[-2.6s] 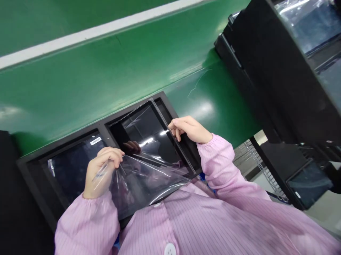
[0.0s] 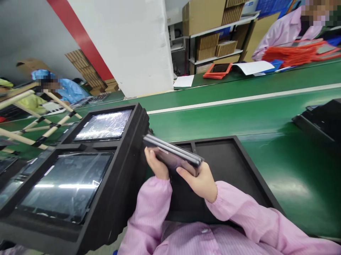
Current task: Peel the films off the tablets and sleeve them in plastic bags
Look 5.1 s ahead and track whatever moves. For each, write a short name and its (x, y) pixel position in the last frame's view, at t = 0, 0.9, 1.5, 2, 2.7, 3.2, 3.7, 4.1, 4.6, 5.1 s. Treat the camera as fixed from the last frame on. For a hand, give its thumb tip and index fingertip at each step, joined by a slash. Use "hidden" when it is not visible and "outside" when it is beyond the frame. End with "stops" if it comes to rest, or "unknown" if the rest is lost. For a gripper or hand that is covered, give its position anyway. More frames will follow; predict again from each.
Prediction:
black tablet: (175, 151) (192, 150) (195, 148) (195, 143) (198, 142) (198, 148) (200, 150) (201, 150) (202, 153) (197, 148)
black tablet: (170, 159) (186, 148) (189, 143) (187, 141) (189, 140) (192, 144) (194, 146) (195, 146) (195, 148) (190, 145)
left hand: (150, 149)/(157, 147) (170, 126)/(175, 131) (169, 125)/(173, 127) (166, 124)/(170, 127) (167, 124)/(172, 127) (169, 126)/(175, 128) (170, 129)/(176, 128) (172, 130)/(178, 128) (174, 131)/(179, 128) (171, 129)/(176, 126)
right hand: (175, 166)/(173, 154) (189, 141)/(178, 140) (194, 140)/(183, 139) (194, 139)/(182, 128) (196, 138)/(183, 130) (198, 148)/(185, 135) (201, 150)/(188, 138) (203, 150)/(188, 136) (205, 155)/(189, 138) (198, 148)/(185, 134)

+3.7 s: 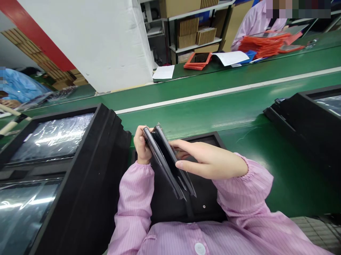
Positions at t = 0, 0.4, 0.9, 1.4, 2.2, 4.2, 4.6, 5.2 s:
black tablet: (175, 161) (176, 161) (177, 165) (172, 157) (166, 152) (170, 181) (159, 164) (155, 158)
black tablet: (163, 164) (165, 163) (167, 165) (163, 159) (158, 157) (161, 182) (153, 168) (150, 164)
right hand: (175, 164)/(160, 148) (176, 165)/(159, 148) (179, 171)/(160, 150) (171, 162)/(157, 143) (165, 153)/(151, 141) (164, 188)/(154, 142) (173, 208)/(163, 171) (168, 215)/(161, 171)

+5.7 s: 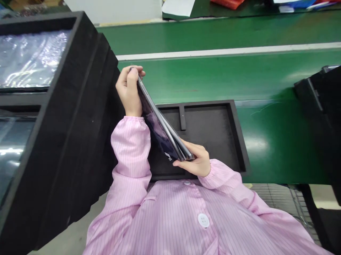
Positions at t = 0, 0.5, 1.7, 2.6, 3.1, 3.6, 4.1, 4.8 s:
black tablet: (157, 122) (158, 125) (152, 126) (153, 126) (156, 128) (157, 131) stops
left hand: (132, 65)/(141, 69) (132, 63)/(144, 77) (122, 65)/(131, 72) (125, 67)/(139, 76) (128, 66)/(141, 74) (130, 66)/(143, 75) stops
right hand: (172, 165)/(177, 136) (168, 174)/(169, 132) (169, 161)/(168, 136) (164, 167)/(170, 138) (165, 171)/(169, 140) stops

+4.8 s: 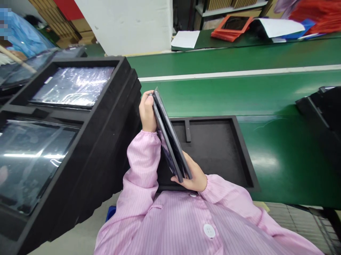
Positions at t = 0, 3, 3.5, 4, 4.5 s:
black tablet: (173, 135) hidden (211, 168) (206, 172) (203, 177)
black tablet: (166, 140) hidden (198, 173) (196, 178) (196, 180)
black foam tray: (189, 153) (189, 153) (189, 153) (189, 153) (209, 169)

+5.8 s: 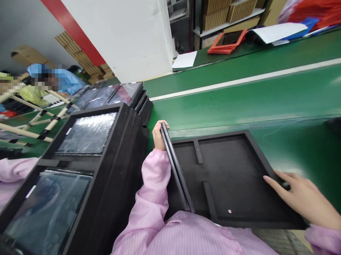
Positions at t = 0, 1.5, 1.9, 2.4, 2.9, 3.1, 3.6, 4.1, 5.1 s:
black tablet: (179, 169) (187, 166) (187, 165) (184, 161) (187, 163) (188, 165) (192, 173) (193, 179) (195, 191)
black tablet: (174, 170) (181, 169) (181, 167) (178, 164) (181, 166) (182, 166) (186, 175) (187, 180) (188, 192)
left hand: (160, 123)/(167, 127) (165, 122)/(176, 123) (168, 123)/(177, 122) (166, 121)/(175, 120) (166, 121)/(176, 121) (168, 121)/(177, 122) (173, 127)/(183, 126) (186, 155)/(188, 127) (190, 165)/(192, 126)
right hand: (266, 175)/(270, 169) (186, 156)/(178, 144) (185, 162)/(178, 144) (185, 159)/(176, 143) (187, 159)/(179, 144) (188, 161)/(180, 145) (190, 161)/(185, 146) (186, 156)/(188, 130) (188, 162)/(186, 137)

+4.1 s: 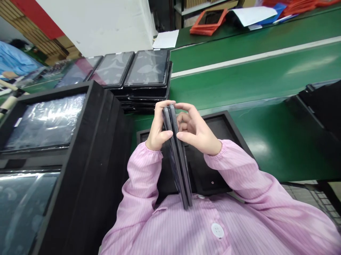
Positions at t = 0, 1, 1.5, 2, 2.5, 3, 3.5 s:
black tablet: (182, 156) (185, 167) (186, 171) (187, 172) (188, 173) (189, 171) (191, 170)
black tablet: (176, 158) (178, 169) (179, 172) (180, 173) (181, 174) (182, 172) (184, 171)
left hand: (174, 133)/(174, 104) (178, 141)/(178, 101) unknown
right hand: (174, 134)/(174, 107) (176, 139)/(173, 114) (178, 143)/(176, 116) (177, 136)/(176, 118) (179, 133)/(177, 119) (179, 143)/(176, 115) (172, 163)/(173, 116)

